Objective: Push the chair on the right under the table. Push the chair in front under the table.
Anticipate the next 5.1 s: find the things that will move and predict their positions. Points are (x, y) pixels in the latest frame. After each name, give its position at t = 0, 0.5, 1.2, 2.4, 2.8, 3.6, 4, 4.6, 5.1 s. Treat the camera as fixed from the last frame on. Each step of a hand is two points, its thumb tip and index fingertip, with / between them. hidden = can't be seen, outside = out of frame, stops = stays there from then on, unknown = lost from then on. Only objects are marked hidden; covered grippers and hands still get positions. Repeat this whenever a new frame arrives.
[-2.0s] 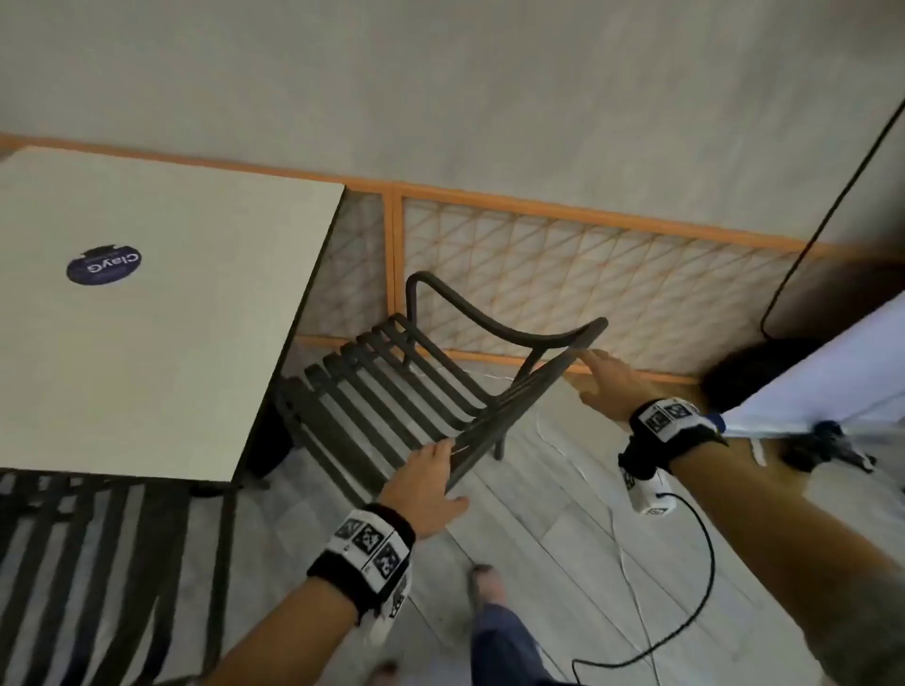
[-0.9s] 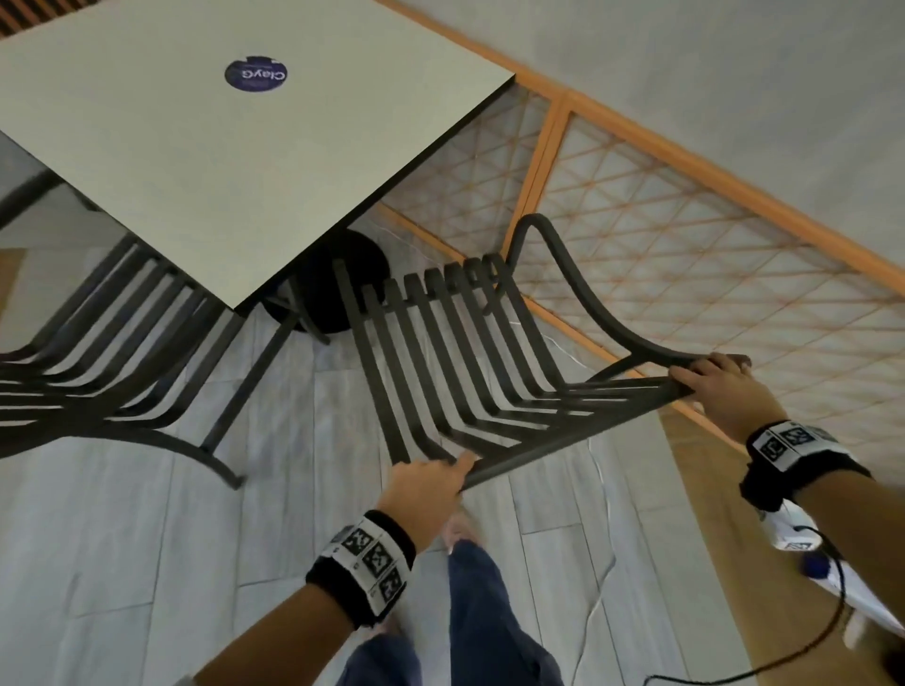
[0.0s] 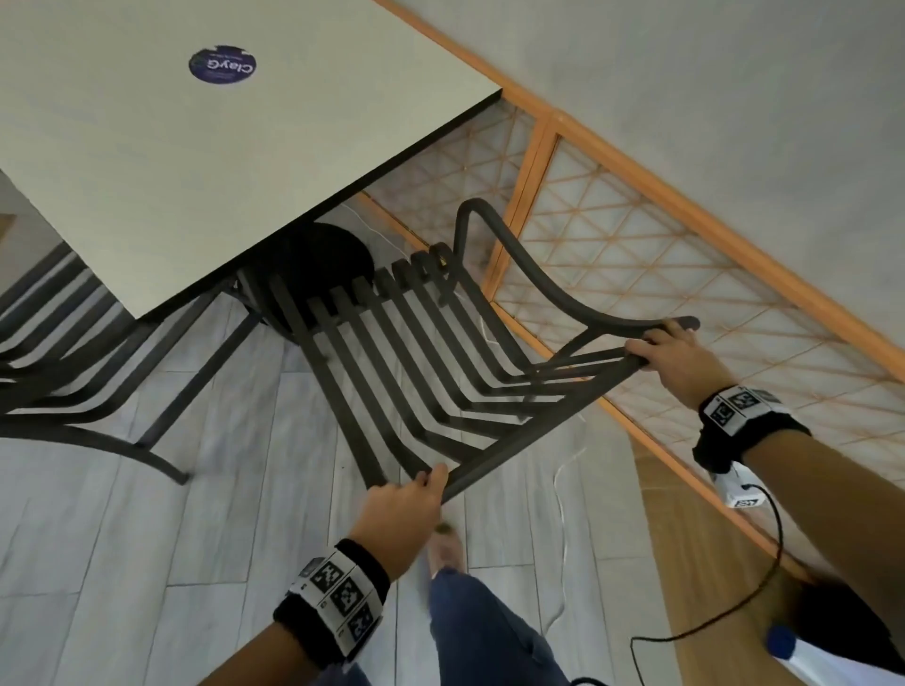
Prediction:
dark slatted metal armchair: (438, 371) (431, 335) (417, 301) (382, 319) stops
dark slatted metal armchair: (78, 356) (78, 356) (78, 356) (78, 356) (78, 356) (78, 356) (78, 356) outside outside
left hand: (442, 499)/(443, 463) (431, 429)/(426, 403) (428, 379)/(426, 359) (168, 461)/(168, 466) unknown
right hand: (654, 365)/(627, 354) (613, 300)/(590, 292) (594, 252)/(573, 248) (270, 387)/(244, 382) unknown

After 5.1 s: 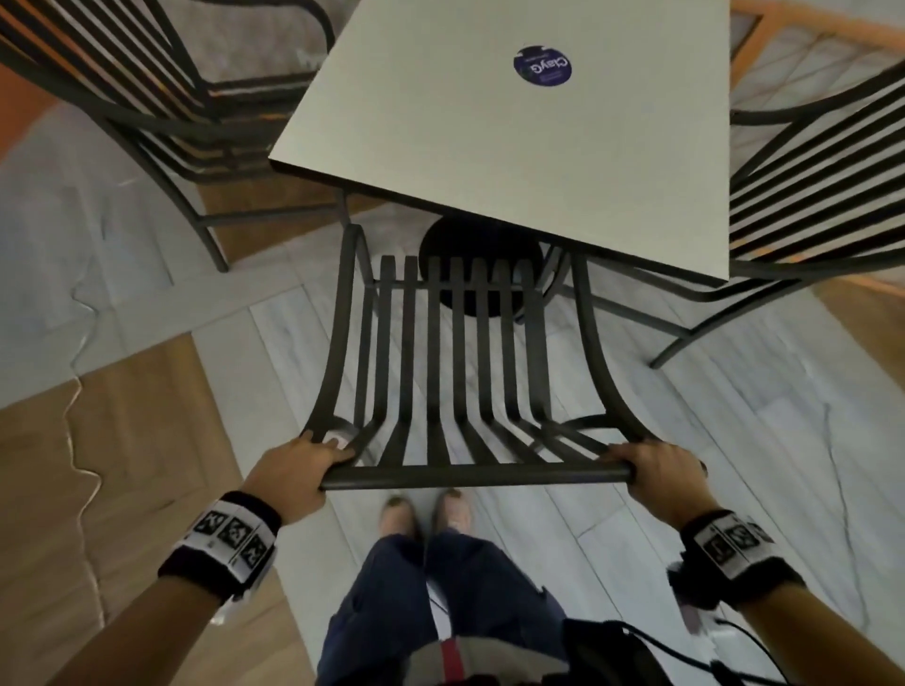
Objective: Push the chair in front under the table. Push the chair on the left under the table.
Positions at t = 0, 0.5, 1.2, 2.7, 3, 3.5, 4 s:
dark slatted metal armchair: (460, 385) (443, 400) (336, 477) (393, 344) (398, 336) (387, 338) (454, 298)
left hand: (315, 480)/(359, 447) (299, 478)/(347, 453) (151, 513)/(221, 500) (252, 359)/(289, 358) (263, 352)/(293, 349) (252, 364)/(270, 351) unknown
right hand: (631, 470)/(600, 460) (619, 482)/(593, 468) (497, 623)/(479, 591) (526, 442)/(530, 435) (530, 438)/(531, 432) (478, 438)/(476, 404) unknown

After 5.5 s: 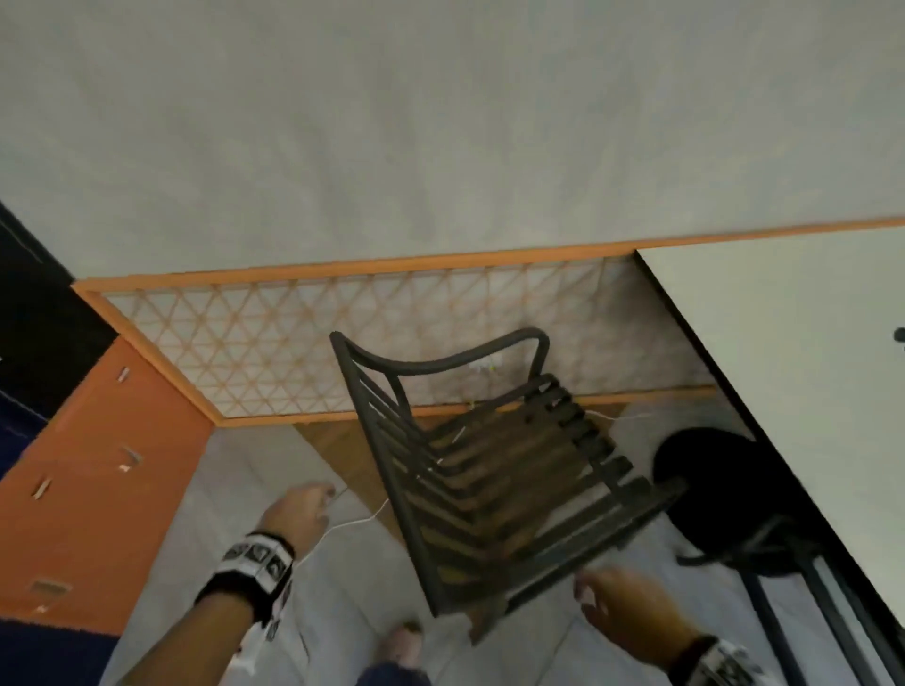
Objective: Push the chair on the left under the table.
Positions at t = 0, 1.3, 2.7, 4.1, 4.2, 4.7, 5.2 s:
dark slatted metal armchair: (481, 474) (490, 435) (588, 360) (595, 373) (596, 374) (602, 372) outside

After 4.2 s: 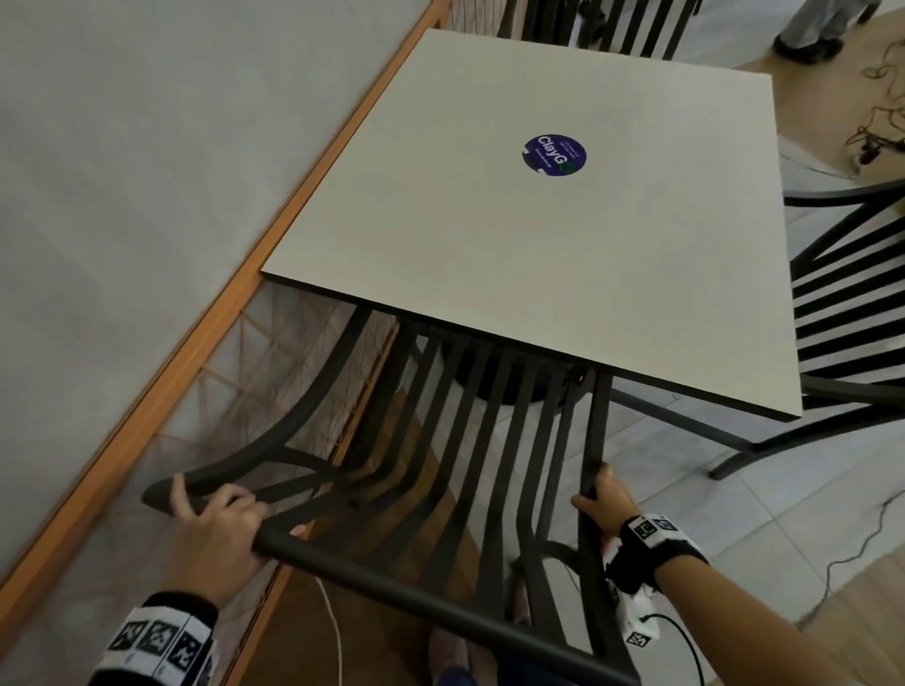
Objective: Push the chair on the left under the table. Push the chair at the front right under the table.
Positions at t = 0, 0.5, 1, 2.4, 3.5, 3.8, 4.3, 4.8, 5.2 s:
dark slatted metal armchair: (846, 325) (846, 325) (846, 325) outside (831, 304) (831, 307) (825, 309) (840, 293) (812, 265)
dark slatted metal armchair: (431, 484) (442, 485) outside stops
left hand: (297, 513)/(262, 546) (292, 560)/(256, 564) (355, 607)/(368, 521) (850, 350)/(803, 337) (844, 374)/(785, 384) (840, 376)/(782, 388) (833, 375)/(774, 389) (841, 357)/(799, 378) (864, 264)/(862, 276)
right hand: (573, 498)/(596, 473) (579, 498)/(596, 469) (725, 538)/(743, 517) outside (824, 196)/(806, 190) (820, 199)/(802, 193) (811, 197)/(791, 191) (823, 187)/(806, 180) (857, 135)/(833, 130)

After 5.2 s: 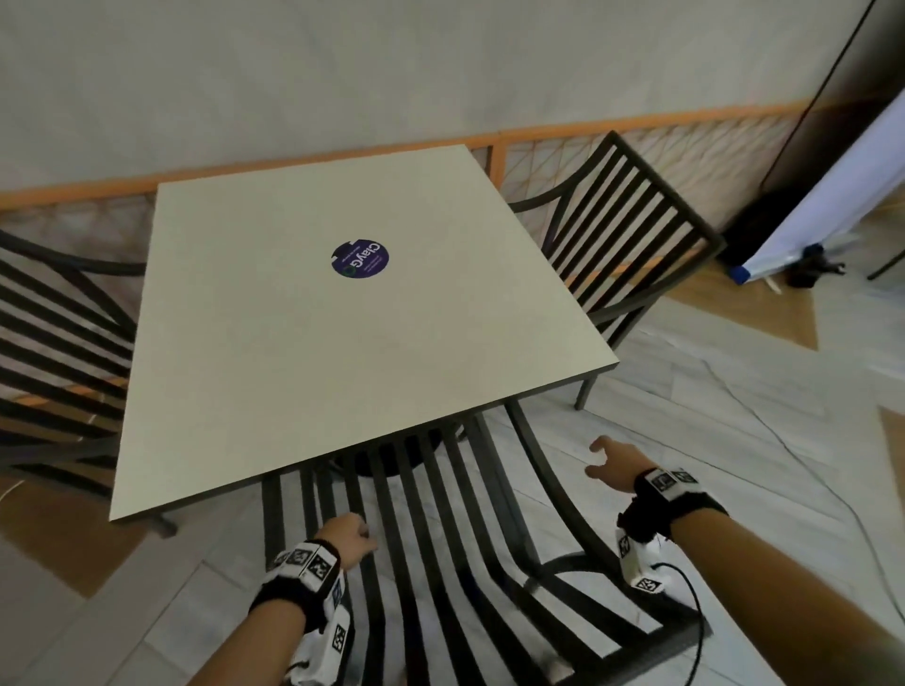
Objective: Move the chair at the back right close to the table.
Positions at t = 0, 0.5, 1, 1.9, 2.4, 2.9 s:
left hand: (382, 539)/(371, 546) (585, 459)/(578, 462) (658, 359)/(636, 355) (572, 324)/(558, 311) (571, 332)/(557, 317) (570, 339)/(553, 321)
right hand: (586, 467)/(595, 450) (746, 435)/(735, 424) (753, 287)/(744, 273) (708, 283)/(691, 268) (702, 280)/(687, 265) (698, 284)/(685, 272)

